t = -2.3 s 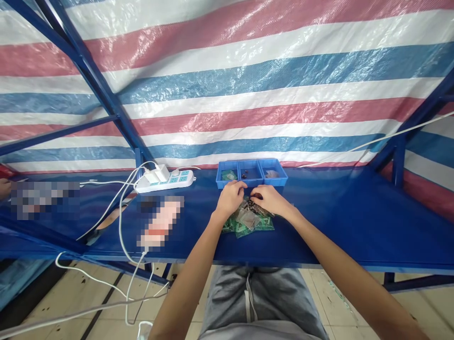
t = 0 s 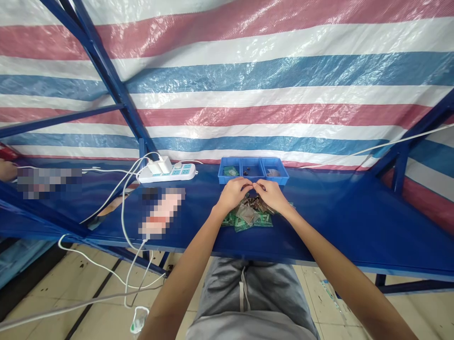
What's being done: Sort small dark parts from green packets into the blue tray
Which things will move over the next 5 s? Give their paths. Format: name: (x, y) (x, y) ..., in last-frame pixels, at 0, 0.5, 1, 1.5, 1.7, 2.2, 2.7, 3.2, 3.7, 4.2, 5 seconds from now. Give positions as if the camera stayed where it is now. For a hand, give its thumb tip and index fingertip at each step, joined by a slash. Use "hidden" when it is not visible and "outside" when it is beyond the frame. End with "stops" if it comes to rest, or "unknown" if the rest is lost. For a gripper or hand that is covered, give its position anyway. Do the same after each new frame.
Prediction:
left hand: (252, 186)/(254, 188) (252, 188)/(253, 188) (251, 185)/(254, 184) (251, 185)/(253, 181) (251, 183)/(253, 183) (251, 183)/(254, 183) (250, 183)/(253, 183) (251, 185)/(254, 182) (255, 188)/(255, 190) (244, 187)/(244, 188) (245, 194)/(245, 193)
right hand: (255, 185)/(258, 193) (255, 185)/(256, 190) (254, 187)/(252, 190) (256, 185)/(253, 188) (255, 185)/(253, 188) (254, 186)/(252, 191) (256, 186)/(253, 189) (254, 184)/(254, 189) (256, 182)/(254, 186) (259, 178)/(256, 179) (250, 194)/(248, 194)

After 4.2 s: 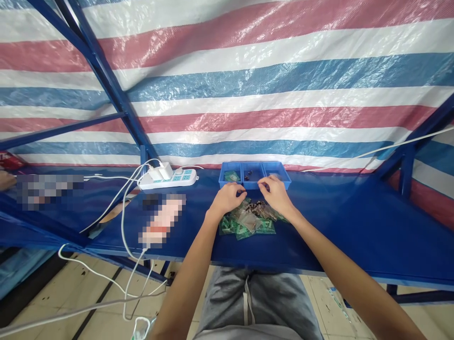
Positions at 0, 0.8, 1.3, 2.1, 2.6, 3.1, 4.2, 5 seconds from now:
small green packet: hidden hidden (244, 200) (251, 185) (253, 186) (255, 189) (251, 184) (252, 185)
left hand: (244, 193)/(245, 193) (246, 200)/(246, 199) (246, 190)/(247, 193) (248, 195)/(250, 178) (245, 194)/(251, 180) (250, 191)/(252, 187) (247, 188)/(249, 179) (249, 187)/(253, 182)
right hand: (260, 183)/(256, 184) (251, 199)/(249, 199) (251, 195)/(251, 200) (257, 186)/(260, 192) (258, 184)/(259, 190) (259, 184)/(258, 186) stops

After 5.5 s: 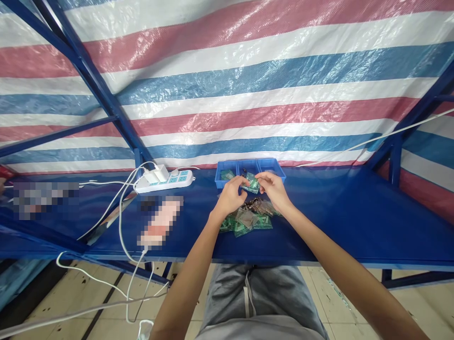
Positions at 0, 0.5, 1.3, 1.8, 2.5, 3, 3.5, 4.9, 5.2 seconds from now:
small green packet: (251, 183) (251, 180) (249, 176) (233, 177) (228, 174) stops
left hand: (242, 191)/(249, 187) (247, 186)/(242, 188) (251, 188)/(247, 182) (233, 177)/(235, 177) (238, 185)/(242, 183) (242, 190)/(246, 189) stops
right hand: (258, 180)/(255, 179) (255, 180)/(252, 179) (252, 180)/(258, 189) (252, 181)/(250, 186) (246, 202)/(247, 206) (249, 200)/(247, 205) (249, 199)/(248, 204) (255, 190)/(253, 193) (252, 200)/(250, 202)

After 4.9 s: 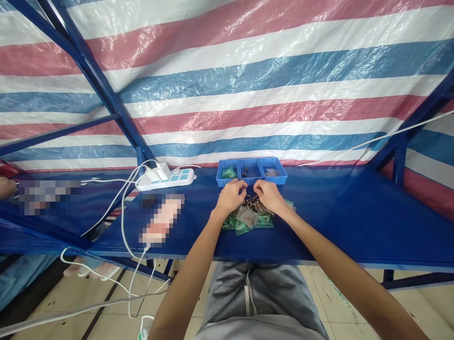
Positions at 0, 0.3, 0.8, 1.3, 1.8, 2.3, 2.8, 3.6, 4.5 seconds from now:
right hand: (256, 189)/(254, 192) (252, 199)/(251, 200) (253, 197)/(249, 201) (254, 187)/(254, 190) (253, 186)/(251, 191) (253, 188)/(249, 190) (249, 188)/(250, 194) (253, 186)/(251, 187) (252, 184)/(251, 190)

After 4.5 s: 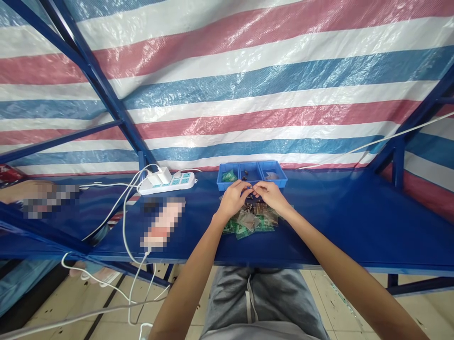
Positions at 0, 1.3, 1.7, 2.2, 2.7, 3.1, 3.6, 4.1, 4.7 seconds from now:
small dark part: hidden hidden hidden (252, 196) (249, 191) stops
right hand: (253, 187)/(252, 193) (258, 188)/(254, 189) (254, 195)/(250, 197) (255, 197)/(253, 198) (251, 190)/(250, 192) stops

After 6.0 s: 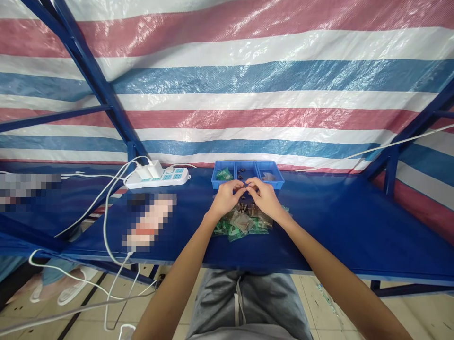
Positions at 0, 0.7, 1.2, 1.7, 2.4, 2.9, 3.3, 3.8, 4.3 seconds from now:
right hand: (248, 188)/(245, 187) (244, 191)/(245, 196) (247, 185)/(245, 193) (247, 188)/(245, 193) (245, 189)/(246, 189) (251, 186)/(246, 183) (247, 196)/(241, 198) (250, 195)/(247, 197) (248, 189)/(247, 192)

